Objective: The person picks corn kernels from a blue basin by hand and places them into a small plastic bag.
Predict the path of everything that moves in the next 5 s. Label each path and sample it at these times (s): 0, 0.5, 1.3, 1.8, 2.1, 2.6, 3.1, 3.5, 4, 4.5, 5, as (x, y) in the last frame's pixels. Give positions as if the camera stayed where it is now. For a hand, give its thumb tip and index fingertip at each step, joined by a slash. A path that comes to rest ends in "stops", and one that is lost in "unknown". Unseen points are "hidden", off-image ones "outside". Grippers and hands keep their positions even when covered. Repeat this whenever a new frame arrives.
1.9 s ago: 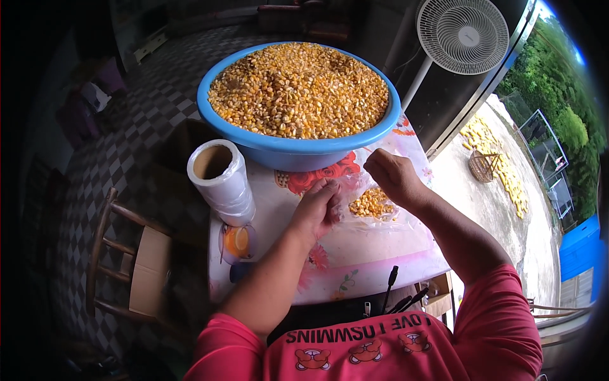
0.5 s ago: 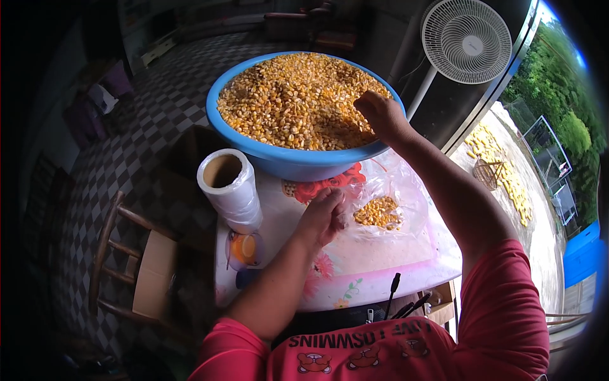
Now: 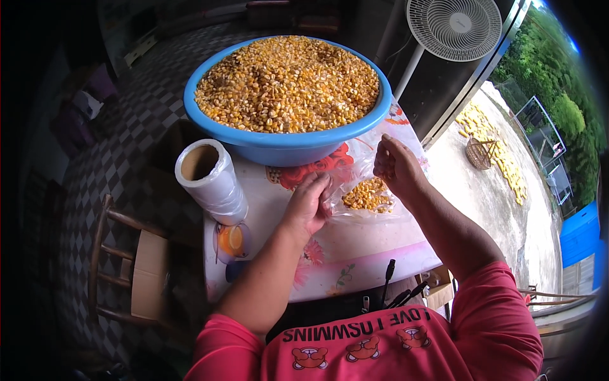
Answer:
right hand: (388, 135)/(389, 152) (389, 115)/(377, 129) (318, 101)/(327, 102) (362, 152)/(363, 165) (378, 178)/(381, 177) (325, 106)/(335, 103) (320, 98)/(330, 99) (365, 157)/(368, 157) (369, 131)/(370, 134) (299, 115)/(309, 111) (338, 85)/(340, 89)

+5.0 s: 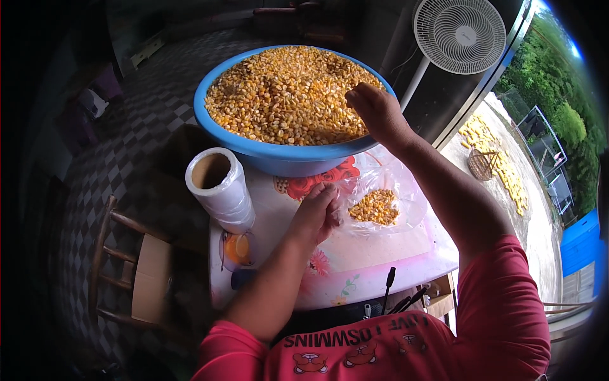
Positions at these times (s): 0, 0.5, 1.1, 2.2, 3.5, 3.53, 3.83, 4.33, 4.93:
clear plastic bag of corn kernels: (379, 201) (374, 205) (377, 200) (377, 202) (368, 203) (368, 203) (363, 209) (372, 212) (395, 223)
left hand: (336, 184)/(333, 194) (334, 185)/(334, 192) (337, 187)/(333, 196) (336, 185)/(334, 193) (338, 199)/(342, 187) (338, 202)/(340, 186) (311, 233)/(302, 209) (312, 231)/(308, 227) (322, 196)/(323, 193)
right hand: (349, 99)/(350, 103) (378, 175)/(380, 187) (360, 125)/(362, 121) (380, 133)/(379, 148) (396, 211)/(402, 199) (395, 211)/(402, 199) (393, 212)/(398, 203) (405, 220)/(407, 211) (441, 210)/(430, 208)

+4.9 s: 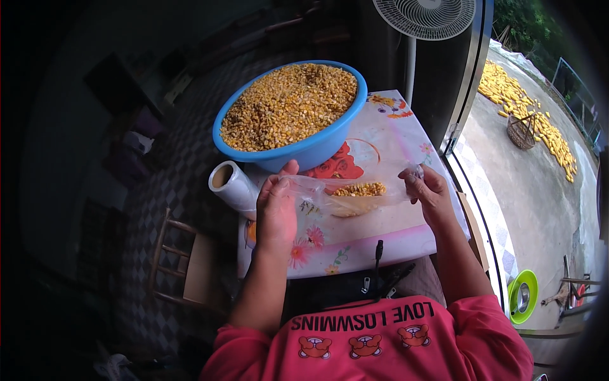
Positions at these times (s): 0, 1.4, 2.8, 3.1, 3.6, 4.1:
clear plastic bag of corn kernels: (354, 194) (351, 217) (350, 225) (351, 221) (343, 221) (345, 217)
left hand: (283, 180)/(284, 178) (354, 208)/(359, 213) (355, 222)/(352, 208) (353, 224)/(355, 206) (349, 209)/(343, 205) (340, 209)/(334, 198)
right hand: (409, 177)/(402, 178) (367, 208)/(364, 197) (359, 218)/(348, 211) (363, 208)/(358, 205) (350, 223)/(351, 211) (358, 201)/(359, 197)

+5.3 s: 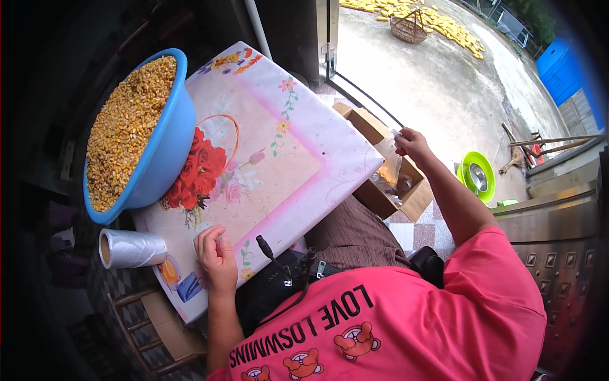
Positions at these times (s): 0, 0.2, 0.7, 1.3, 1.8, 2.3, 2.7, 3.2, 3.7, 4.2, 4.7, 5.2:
clear plastic bag of corn kernels: (388, 166) (384, 173) (389, 182) (393, 186) (394, 185) hidden hidden hidden hidden hidden hidden hidden
crinkled clear plastic bag: hidden hidden hidden hidden hidden (181, 345) (181, 345) (200, 316) (186, 331) (155, 347) (176, 269) (203, 235)
left hand: (224, 240)/(221, 231) (224, 240)/(222, 233) (223, 240)/(221, 233) (224, 242)/(221, 235) (224, 240)/(221, 234) (231, 230)/(224, 229) (167, 295)/(162, 295) (215, 326)/(212, 332) (182, 339)/(182, 338) (135, 363)/(140, 359) (142, 264)/(148, 258) (167, 250)/(179, 254)
right hand: (395, 136)/(395, 139) (392, 150)/(392, 153) (406, 177)/(405, 172) (410, 189)/(410, 191) (412, 182)/(410, 179) (364, 125)/(354, 114) (294, 166)/(281, 163) (291, 167)/(281, 165) (291, 170)/(281, 169) (290, 173)/(280, 172) (277, 178)/(266, 174) (267, 184)/(248, 186)

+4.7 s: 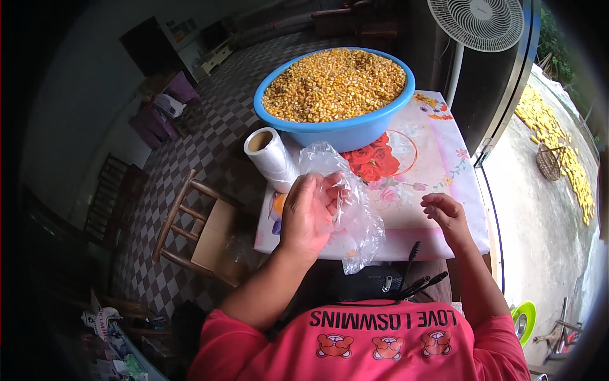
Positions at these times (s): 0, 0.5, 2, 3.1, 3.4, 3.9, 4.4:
crinkled clear plastic bag: (346, 205) (371, 203) (380, 217) (385, 193) (394, 186) (387, 178) (379, 181)
left hand: (310, 178)/(321, 179) (328, 188)/(334, 198) (351, 218)/(353, 212) (367, 179)/(364, 178) (361, 177)/(362, 171) (363, 163)/(360, 164) (377, 174)/(379, 176)
right hand: (429, 210)/(425, 202) (423, 209)/(412, 200) (390, 220)/(388, 209) (415, 181)/(413, 158) (416, 170)/(414, 171) (418, 164)/(423, 162) (400, 167)/(390, 150)

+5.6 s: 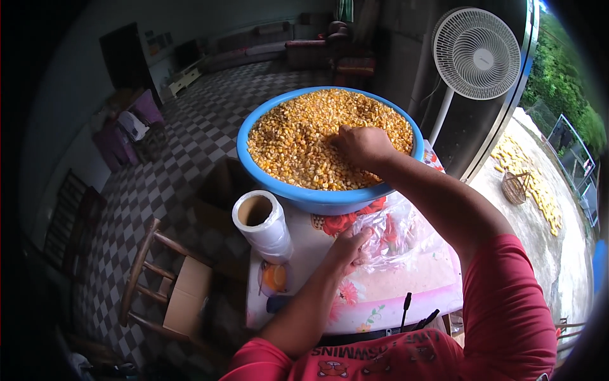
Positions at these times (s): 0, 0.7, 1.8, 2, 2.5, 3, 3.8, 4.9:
right hand: (342, 140)/(348, 136) (408, 164)/(401, 176) (351, 167)/(356, 161) (352, 167)/(359, 164) (386, 187)/(391, 191) (408, 227)/(402, 221) (329, 175)/(327, 164) (396, 225)/(400, 220)

